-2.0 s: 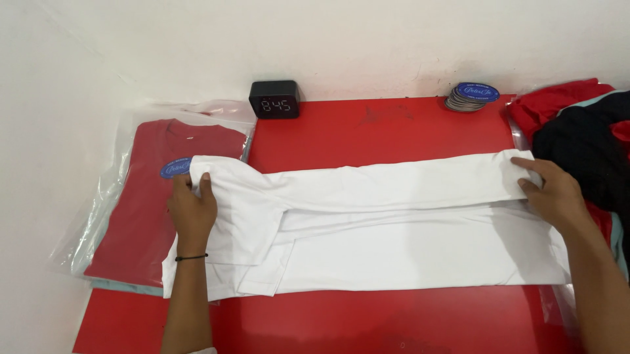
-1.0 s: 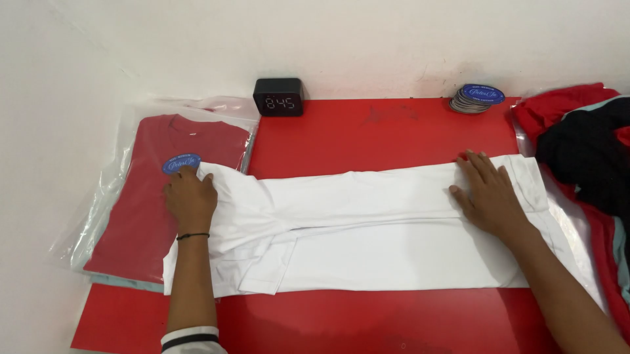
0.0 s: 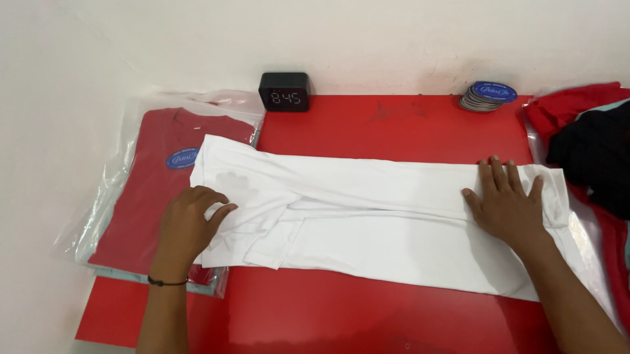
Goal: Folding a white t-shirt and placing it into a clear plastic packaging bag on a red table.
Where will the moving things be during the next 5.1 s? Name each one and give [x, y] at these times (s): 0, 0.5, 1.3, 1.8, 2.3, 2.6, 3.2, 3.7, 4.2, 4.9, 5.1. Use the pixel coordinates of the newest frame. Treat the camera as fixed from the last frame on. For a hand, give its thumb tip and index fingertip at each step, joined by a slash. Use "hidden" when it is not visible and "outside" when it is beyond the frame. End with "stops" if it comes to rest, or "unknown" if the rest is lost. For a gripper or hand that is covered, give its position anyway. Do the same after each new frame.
white t-shirt: [382, 218] [382, 219] [382, 218] [379, 222] [374, 218] stops
left hand: [231, 207]/[223, 202] [209, 216]/[198, 226] [190, 210]/[189, 221] [210, 207]/[204, 207] [256, 172]/[241, 149] [256, 172]/[232, 150] [257, 173]/[228, 149] [255, 174]/[226, 151] [248, 173]/[222, 154] [295, 196]/[267, 163] [294, 194]/[264, 160]
right hand: [466, 190]/[483, 161] [294, 235]/[291, 224] [274, 238]/[276, 240] [290, 268]/[284, 263] [360, 200]/[362, 170] [398, 200]/[403, 166] [498, 171]/[521, 147] [448, 185]/[441, 158] [479, 173]/[500, 144] [357, 209]/[350, 180] [381, 208]/[379, 176]

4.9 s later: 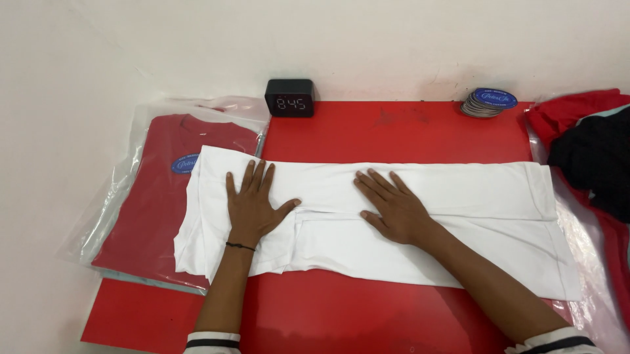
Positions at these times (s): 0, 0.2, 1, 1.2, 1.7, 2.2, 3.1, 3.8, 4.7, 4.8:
left hand: [300, 200]/[273, 167] [300, 198]/[270, 165] [233, 217]/[235, 203] [241, 237]/[243, 223] [231, 258]/[243, 242] [210, 262]/[219, 248] [215, 168]/[214, 170] [227, 165]/[217, 155] [262, 185]/[255, 161] [262, 184]/[255, 161]
right hand: [362, 213]/[355, 184] [386, 212]/[384, 180] [301, 263]/[292, 251] [288, 258]/[287, 252] [277, 242]/[272, 225] [285, 215]/[277, 211] [296, 177]/[290, 173] [286, 187]/[284, 167] [405, 207]/[414, 172] [436, 203]/[447, 170]

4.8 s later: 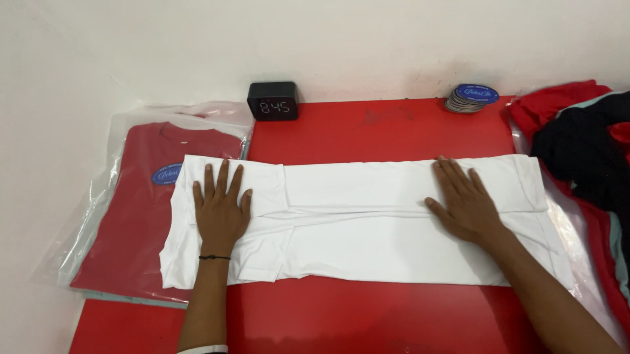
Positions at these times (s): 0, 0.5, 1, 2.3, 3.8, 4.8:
white t-shirt: [362, 219] [360, 218] [345, 219] [335, 220] [325, 219] [317, 219]
left hand: [249, 190]/[240, 167] [248, 190]/[240, 166] [229, 189]/[215, 160] [248, 203]/[212, 160] [246, 202]/[211, 160] [478, 195]/[511, 185]
right hand: [425, 200]/[434, 166] [491, 191]/[512, 160] [469, 193]/[494, 162] [340, 230]/[337, 194] [495, 184]/[516, 158] [504, 234]/[517, 229]

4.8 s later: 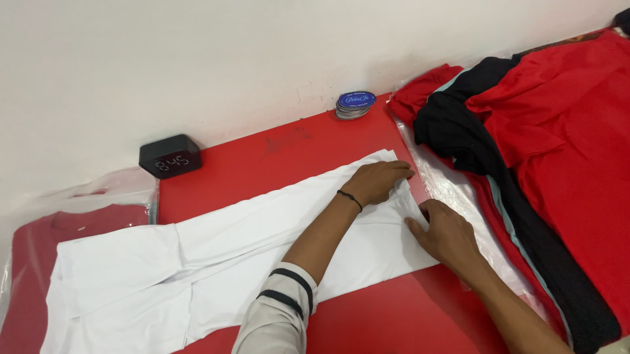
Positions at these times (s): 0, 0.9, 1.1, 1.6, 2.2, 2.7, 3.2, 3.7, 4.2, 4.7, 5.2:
white t-shirt: [241, 260] [240, 262] [242, 262] [243, 261] [256, 260] [191, 265] [145, 295] [153, 289] [170, 285] [257, 255] [303, 243]
left hand: [386, 190]/[410, 173] [380, 178]/[388, 172] [387, 176]/[391, 150] [388, 162]/[385, 161] [347, 175]/[356, 159] [190, 197]/[202, 185] [75, 251]/[87, 235] [45, 267]/[61, 253] [86, 259]/[71, 258] [172, 224]/[163, 222] [270, 206]/[264, 187]
right hand: [411, 222]/[423, 213] [406, 217]/[412, 198] [418, 221]/[428, 205] [412, 221]/[416, 223] [364, 227]/[362, 220] [219, 268]/[216, 253] [105, 323]/[107, 306] [66, 353]/[60, 327] [194, 279]/[189, 247] [297, 255]/[286, 214] [346, 227]/[340, 197]

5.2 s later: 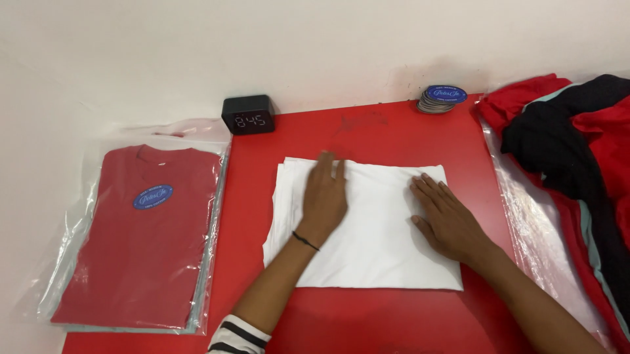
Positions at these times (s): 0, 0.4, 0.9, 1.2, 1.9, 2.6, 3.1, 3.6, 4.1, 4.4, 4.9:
left hand: [340, 182]/[338, 161] [370, 206]/[354, 175] [316, 192]/[289, 170] [358, 204]/[358, 172] [308, 197]/[298, 173] [323, 244]/[309, 209] [368, 251]/[364, 216] [325, 248]/[317, 213] [329, 267]/[320, 227] [349, 289]/[350, 248] [306, 275]/[330, 241]
right hand: [412, 218]/[411, 187] [406, 215]/[411, 182] [421, 211]/[435, 178] [396, 205]/[396, 176] [412, 213]/[423, 182] [425, 248]/[434, 207] [381, 259]/[384, 218] [420, 262]/[425, 218] [448, 285]/[443, 272] [462, 266]/[449, 245] [460, 239]/[450, 227]

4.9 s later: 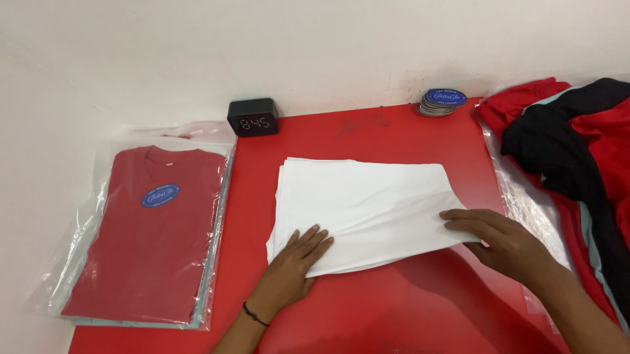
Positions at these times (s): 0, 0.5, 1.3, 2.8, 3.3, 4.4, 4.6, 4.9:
white t-shirt: [364, 213] [367, 207] [360, 230] [351, 231] [345, 222] [355, 233] stops
left hand: [308, 273]/[331, 240] [262, 238]/[270, 224] [306, 173]/[301, 161] [349, 279]/[341, 230] [288, 206]/[271, 180] [285, 178]/[275, 176] [282, 171]/[278, 169] [281, 170]/[270, 166]
right hand: [459, 237]/[448, 225] [483, 196]/[481, 191] [406, 188]/[411, 165] [398, 252]/[408, 209] [409, 253]/[403, 241] [383, 153]/[389, 150] [382, 151]/[388, 149] [384, 151]/[391, 138]

